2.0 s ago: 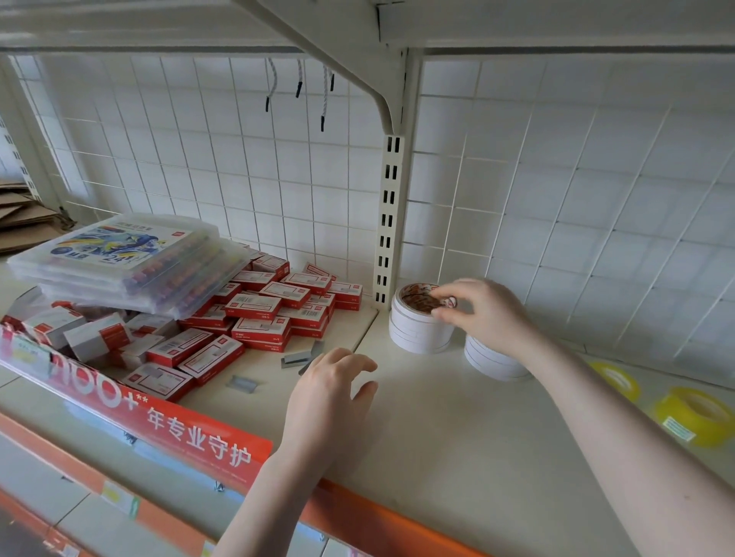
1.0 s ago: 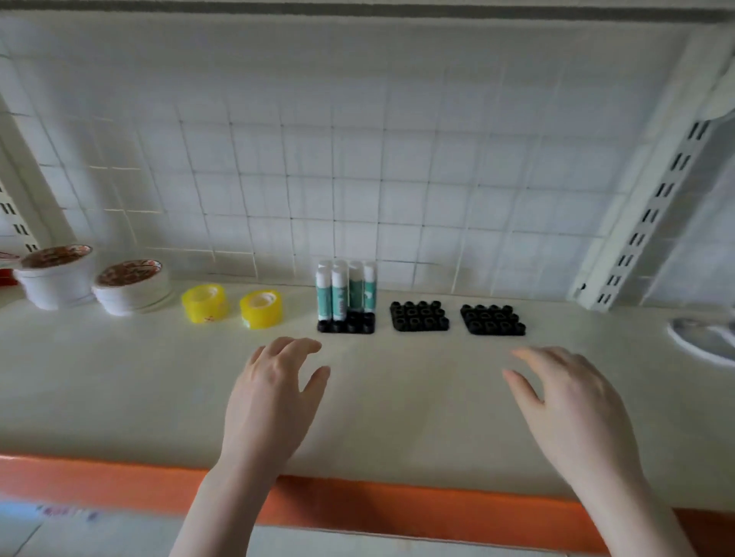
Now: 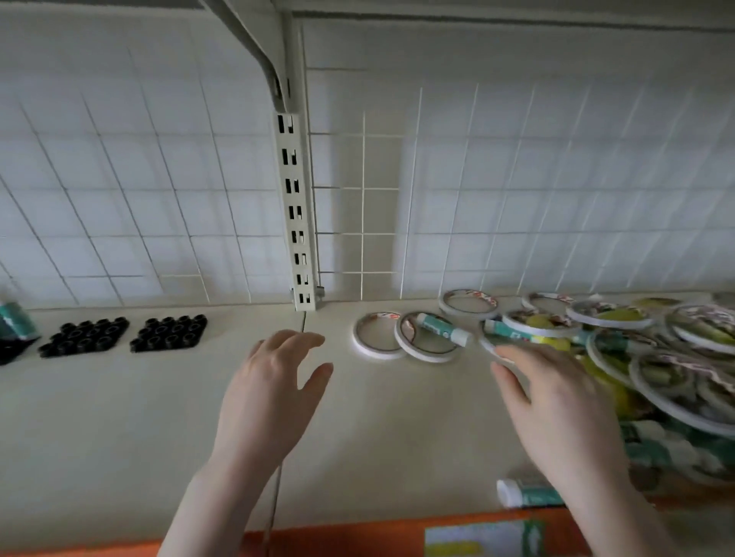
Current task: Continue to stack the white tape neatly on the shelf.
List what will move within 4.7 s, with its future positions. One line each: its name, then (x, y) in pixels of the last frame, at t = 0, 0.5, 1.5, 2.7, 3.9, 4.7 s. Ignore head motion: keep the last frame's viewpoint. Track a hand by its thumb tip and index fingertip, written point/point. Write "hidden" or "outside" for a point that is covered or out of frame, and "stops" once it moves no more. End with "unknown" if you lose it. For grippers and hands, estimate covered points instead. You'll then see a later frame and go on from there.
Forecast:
green and white glue stick: (443, 330) (444, 326) (539, 348) (64, 396) outside outside
thin white tape roll: (427, 336) (427, 336) (429, 335) outside outside outside
left hand: (327, 364)/(321, 336) (349, 344)/(342, 319) (456, 344)/(438, 346) outside outside outside
right hand: (501, 377)/(503, 360) (456, 321)/(466, 327) (546, 356)/(551, 323) (56, 391)/(41, 364) outside outside

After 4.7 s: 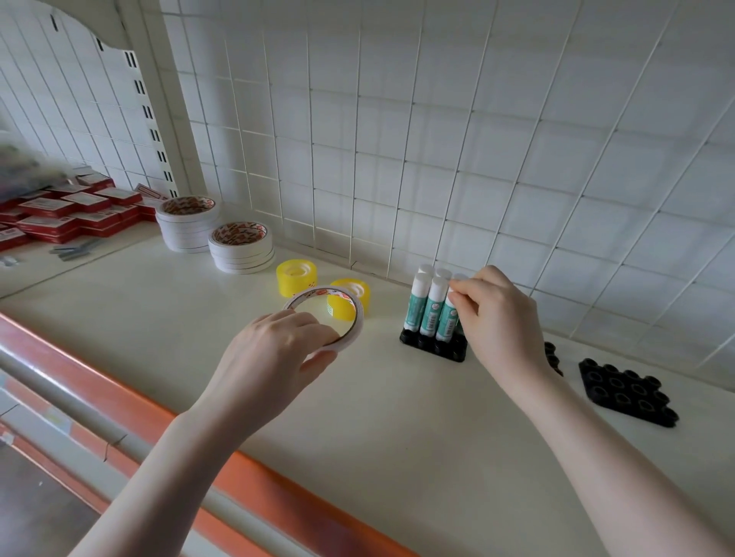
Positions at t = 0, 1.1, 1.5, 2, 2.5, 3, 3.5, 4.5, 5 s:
thin white tape roll: (324, 319) (200, 240) (211, 218) (232, 228) stops
left hand: (330, 355)/(330, 355) (187, 270)/(185, 270) (197, 235)/(197, 236) (220, 240)/(223, 239) (229, 242)/(228, 244) (232, 242)/(232, 247) (225, 247)/(237, 242) (232, 324)/(240, 300) (464, 433)/(465, 393)
right hand: (461, 296)/(460, 300) (289, 307)/(288, 299) (253, 307)/(256, 303) (257, 304)/(258, 309) (262, 302)/(262, 309) (271, 317)/(262, 309) (267, 313)/(260, 311) (396, 398)/(404, 381) outside

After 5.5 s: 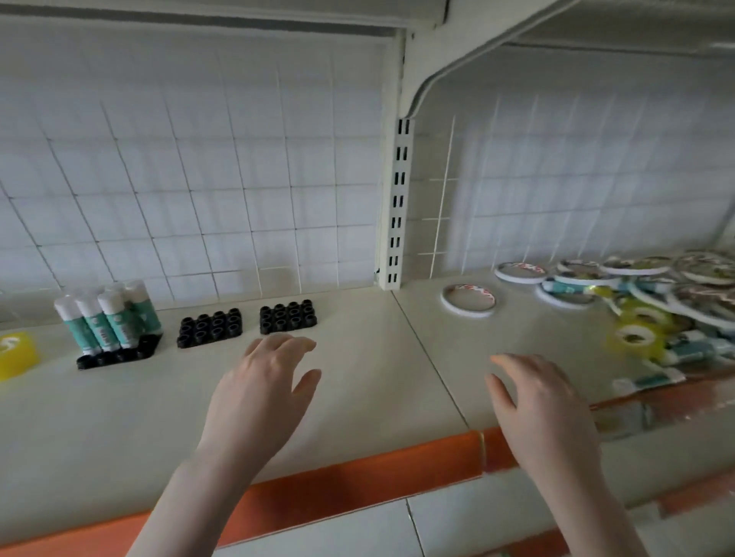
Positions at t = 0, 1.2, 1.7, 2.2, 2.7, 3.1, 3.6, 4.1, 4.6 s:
thin white tape roll: (469, 300) (475, 300) (475, 294) (456, 298) (450, 295) (437, 300) (335, 333) outside outside
thin white tape roll: (520, 272) (520, 272) (520, 272) (520, 273) (523, 267) (523, 272) (442, 305) (138, 354) outside
left hand: (318, 359)/(314, 330) (496, 308)/(487, 314) (496, 294)/(487, 301) (477, 296)/(467, 303) (473, 295)/(464, 301) (463, 304)/(459, 309) (361, 360)/(363, 359) outside outside
right hand: (495, 385)/(499, 366) (619, 292)/(618, 283) (592, 283)/(592, 278) (543, 274)/(530, 280) (543, 269)/(543, 275) (548, 289)/(559, 291) (464, 345)/(467, 335) (129, 422)/(109, 416) outside

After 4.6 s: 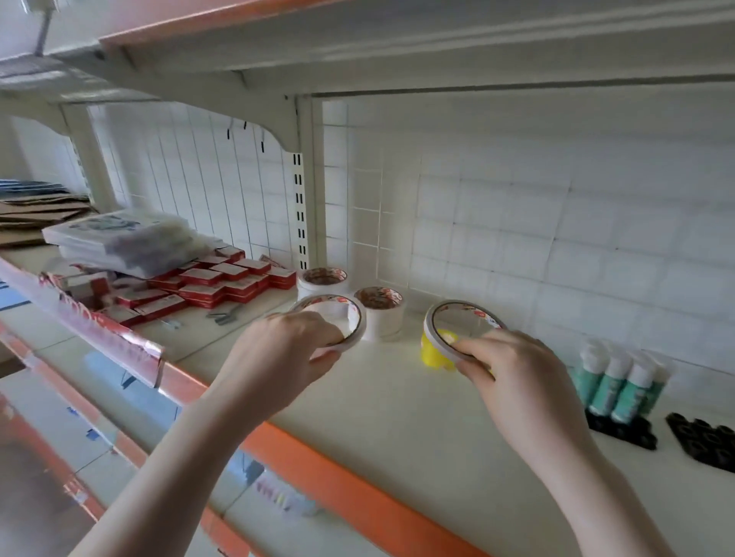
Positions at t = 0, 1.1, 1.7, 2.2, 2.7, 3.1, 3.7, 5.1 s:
thin white tape roll: (328, 323) (309, 266) (307, 266) (310, 264) (310, 266) (310, 260) (323, 269) (318, 267)
thin white tape roll: (465, 333) (377, 292) stops
left hand: (335, 351)/(324, 354) (309, 282)/(303, 282) (309, 279)/(303, 282) (311, 278)/(307, 280) (312, 278)/(307, 281) (312, 269)/(312, 272) (322, 281)/(319, 282) (319, 287)/(332, 263)
right hand: (460, 374)/(462, 369) (374, 303)/(374, 302) (371, 309)/(363, 304) (370, 309)/(363, 300) (368, 309)/(362, 299) (374, 290)/(376, 285) (411, 326)/(413, 315) (434, 303)/(447, 303)

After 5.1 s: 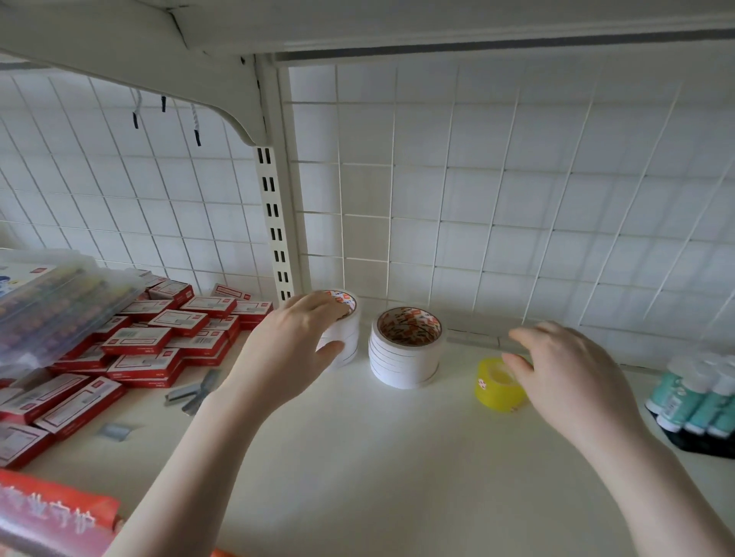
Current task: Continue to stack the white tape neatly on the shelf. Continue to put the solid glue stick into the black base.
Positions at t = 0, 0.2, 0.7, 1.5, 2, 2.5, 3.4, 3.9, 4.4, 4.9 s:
left hand: (340, 338)/(349, 301) (355, 368)/(354, 324) (450, 475)/(438, 422) outside outside unknown
right hand: (504, 337)/(511, 331) (542, 375)/(550, 363) (730, 548)/outside outside unknown

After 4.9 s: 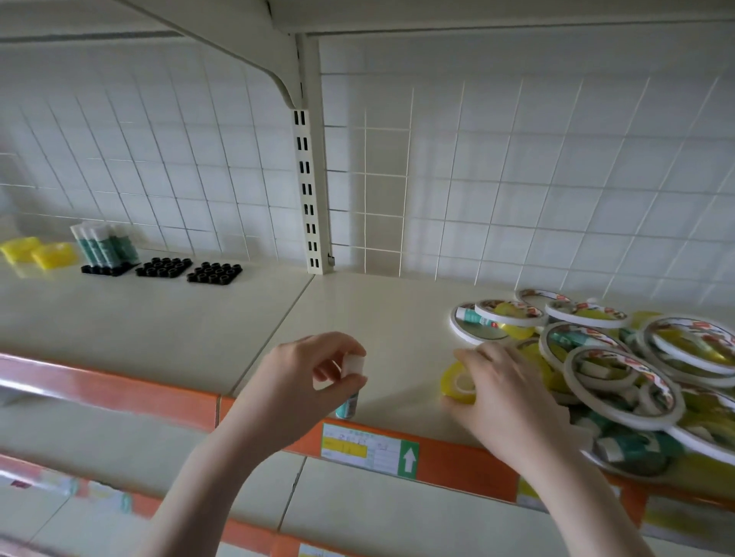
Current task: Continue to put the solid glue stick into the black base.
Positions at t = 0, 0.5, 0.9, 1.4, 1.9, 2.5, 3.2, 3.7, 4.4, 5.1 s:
green and white glue stick: (349, 387) (270, 363) (56, 322) outside (57, 234) (96, 235) (113, 245) (120, 248) stops
yellow clear tape roll: (463, 385) (386, 376) (216, 346) (125, 301) (120, 271) (143, 281) (144, 284) (144, 285) (98, 261) (30, 237)
left hand: (362, 382)/(367, 365) (276, 359)/(273, 339) (69, 311)/(40, 294) (2, 270)/outside (56, 222)/(57, 213) (98, 222)/(97, 215) (107, 235)/(116, 228) (111, 240)/(122, 230) (48, 238)/(57, 224) outside
right hand: (440, 389)/(451, 357) (365, 406)/(376, 359) (190, 372)/(207, 333) (98, 319)/(120, 287) (98, 273)/(120, 245) (118, 294)/(139, 270) (120, 294)/(142, 270) (118, 295)/(142, 272) (71, 277)/(94, 251) (5, 239)/(32, 216)

